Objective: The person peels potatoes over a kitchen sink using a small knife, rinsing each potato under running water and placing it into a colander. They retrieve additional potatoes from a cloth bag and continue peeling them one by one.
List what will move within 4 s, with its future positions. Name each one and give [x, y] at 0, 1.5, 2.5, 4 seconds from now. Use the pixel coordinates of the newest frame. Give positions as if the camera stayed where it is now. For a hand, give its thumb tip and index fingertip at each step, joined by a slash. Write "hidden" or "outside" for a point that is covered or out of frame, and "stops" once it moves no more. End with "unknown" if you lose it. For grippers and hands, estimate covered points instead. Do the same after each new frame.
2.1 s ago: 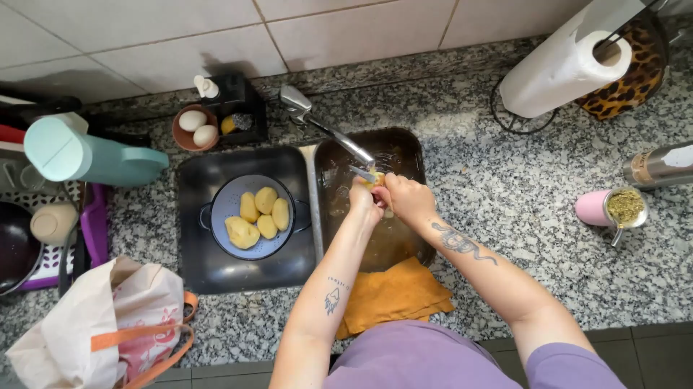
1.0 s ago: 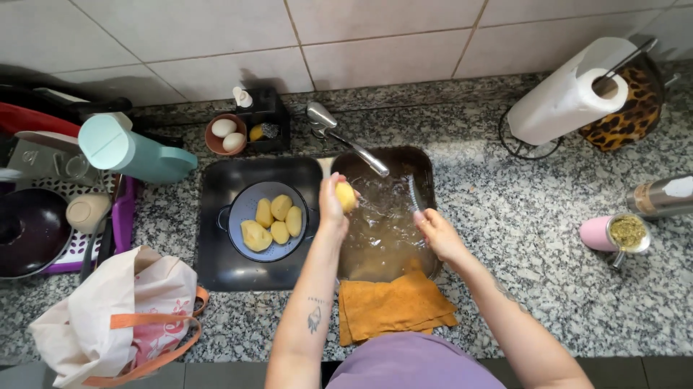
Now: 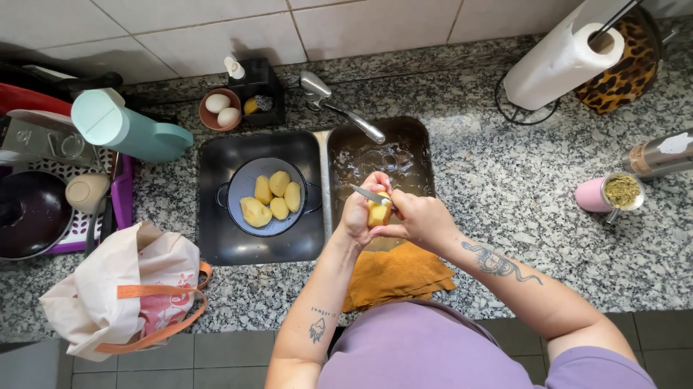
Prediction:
small paring knife: [378, 199] [371, 203] [369, 193] [364, 205]
peeled yellow potato: [378, 211] [377, 200] [377, 200] [371, 195]
left hand: [384, 186]/[388, 183] [376, 176]/[381, 175] [372, 176]/[377, 181] [361, 182]/[367, 179]
right hand: [372, 234]/[399, 214] [371, 220]/[397, 210] [371, 219]/[397, 209] [374, 213]/[388, 200]

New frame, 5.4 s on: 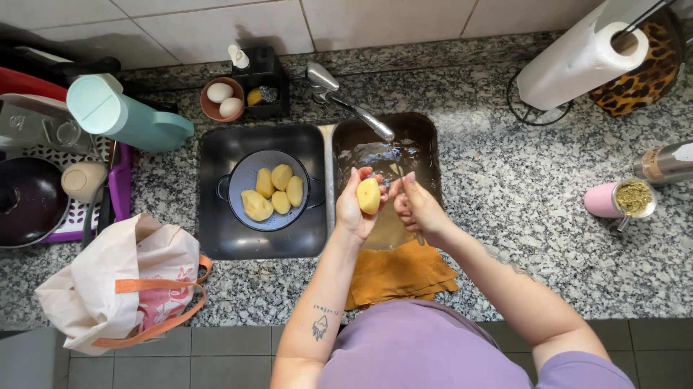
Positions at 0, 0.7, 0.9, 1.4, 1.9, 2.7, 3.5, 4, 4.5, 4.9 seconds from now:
small paring knife: [405, 194] [425, 197] [422, 197] [440, 204] [440, 192] [399, 197] [401, 178] [405, 176] [402, 180] [403, 187]
peeled yellow potato: [368, 196] [366, 201] [366, 202] [284, 194] stops
round potato: hidden hidden hidden hidden [396, 221] [393, 202] [392, 195] [399, 196] [402, 195] [400, 190]
left hand: [355, 171]/[370, 171] [381, 203]/[375, 209] [373, 207]/[371, 192] [377, 200]/[378, 193] [407, 220]/[397, 210] [380, 198]/[393, 180] [401, 211]/[383, 182] [390, 201]/[388, 179] [398, 217]/[390, 173] [401, 208]/[385, 170]
right hand: [411, 173]/[392, 192] [419, 204]/[413, 208] [413, 205]/[410, 207] [428, 197]/[428, 198] [432, 201]/[432, 203] [392, 226]/[416, 213] [396, 202]/[418, 201] [409, 193]/[423, 194] [398, 223]/[424, 203] [400, 214]/[426, 203]

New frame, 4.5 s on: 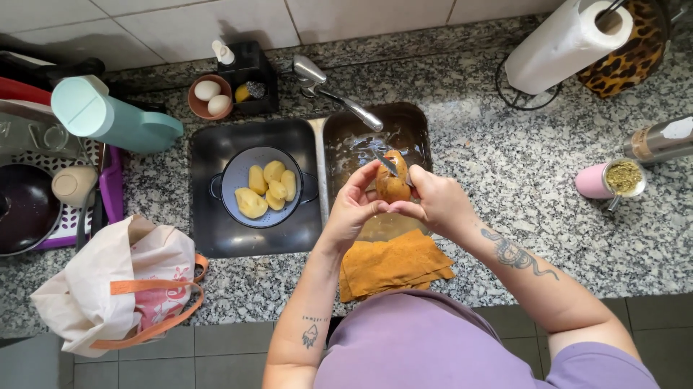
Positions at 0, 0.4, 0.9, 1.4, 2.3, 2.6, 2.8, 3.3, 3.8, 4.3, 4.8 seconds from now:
small paring knife: [392, 169] [393, 175] [398, 176] [396, 173] [399, 155] [396, 155] [393, 159] [400, 158] [391, 168] [392, 166] [383, 177]
round potato: [392, 184] [390, 178] [391, 180] [392, 179] [391, 173] [391, 168] [388, 170] [391, 176] [386, 176] [387, 179] [381, 174]
left hand: [389, 205]/[379, 162] [391, 196]/[374, 159] [390, 193]/[376, 158] [390, 189]/[379, 160] [387, 183]/[374, 156] [389, 181]/[372, 160] [389, 179]/[371, 164] [378, 190]/[371, 155] [392, 203]/[374, 153] [394, 205]/[375, 158] [394, 194]/[361, 163]
right hand: [389, 211]/[414, 190] [391, 201]/[417, 190] [388, 216]/[417, 188] [390, 218]/[418, 186] [390, 205]/[422, 178] [394, 198]/[421, 178] [394, 194]/[419, 177] [410, 176]/[418, 179] [391, 200]/[415, 188] [390, 204]/[413, 184] [393, 189]/[414, 186]

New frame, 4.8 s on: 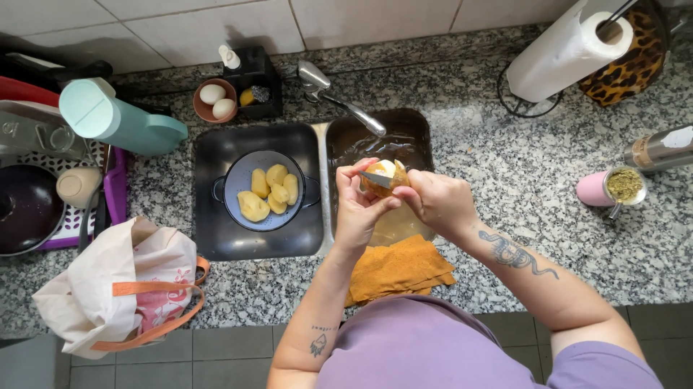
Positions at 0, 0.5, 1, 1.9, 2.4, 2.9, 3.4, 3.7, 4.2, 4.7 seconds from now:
small paring knife: [386, 182] [400, 164] [402, 167] [400, 163] [403, 167] [392, 170] [402, 151] [414, 171] [402, 165] [395, 171]
left hand: [397, 199]/[364, 168] [387, 194]/[377, 162] [373, 196]/[368, 174] [404, 211]/[379, 163] [401, 218]/[377, 155] [398, 223]/[381, 165] [384, 188]/[370, 160] [389, 197]/[378, 157] [395, 203]/[384, 160] [395, 196]/[379, 159]
right hand: [396, 194]/[417, 192] [396, 203]/[419, 186] [413, 189]/[423, 194] [399, 204]/[419, 190] [385, 218]/[412, 188] [391, 211]/[417, 189] [410, 174]/[416, 181] [394, 205]/[426, 190] [395, 206]/[426, 188] [403, 191]/[424, 185]

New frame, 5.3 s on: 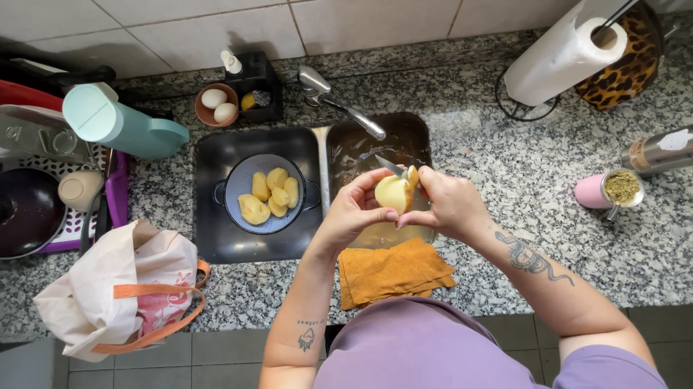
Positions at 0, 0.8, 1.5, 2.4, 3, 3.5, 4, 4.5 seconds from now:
small paring knife: [396, 171] [408, 168] [393, 174] [392, 177] [381, 187] [372, 197] [389, 179] [377, 192]
round potato: [393, 193] [385, 187] [391, 192] [383, 183] [379, 210] [378, 202] [375, 196] [381, 202]
left hand: [397, 216]/[390, 171] [389, 207]/[383, 161] [388, 215]/[383, 169] [387, 194]/[370, 168] [378, 183]/[396, 188] [369, 177]/[388, 185] [356, 170]/[391, 188] [374, 177]/[389, 183]
right hand: [395, 230]/[425, 192] [394, 221]/[417, 190] [390, 227]/[420, 194] [393, 188]/[401, 204] [376, 243]/[404, 202] [376, 235]/[404, 204] [380, 213]/[401, 204] [373, 235]/[399, 199]

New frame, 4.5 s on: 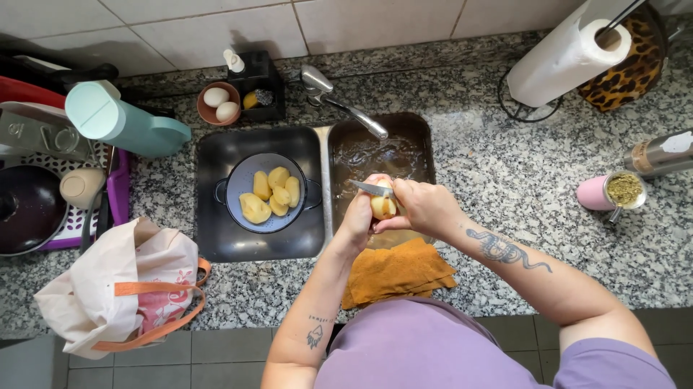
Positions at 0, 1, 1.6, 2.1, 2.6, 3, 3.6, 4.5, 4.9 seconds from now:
small paring knife: [379, 191] [381, 181] [371, 195] [384, 181] [372, 196] [412, 210] [412, 210] [377, 202] [388, 191]
peeled yellow potato: [280, 196] [280, 196] [280, 196] [280, 196] [280, 196] [280, 196] [280, 196] [326, 196] [380, 207]
round potato: [383, 202] [375, 197] [374, 189] [380, 200] [377, 193] [357, 187] [329, 178] [261, 168] [261, 168]
left hand: [376, 177]/[391, 183] [365, 172]/[383, 184] [357, 177]/[381, 175] [369, 182]/[383, 184] [361, 182]/[376, 183] [377, 216]/[376, 209] [341, 176]/[333, 169] [346, 206]/[331, 181] [395, 218]/[385, 194]
right hand: [375, 234]/[402, 199] [375, 220]/[401, 202] [380, 204]/[398, 198] [372, 226]/[399, 200] [377, 207]/[393, 208] [409, 182]/[400, 188] [399, 199]/[397, 199] [373, 223]/[387, 221] [379, 222]/[406, 208]

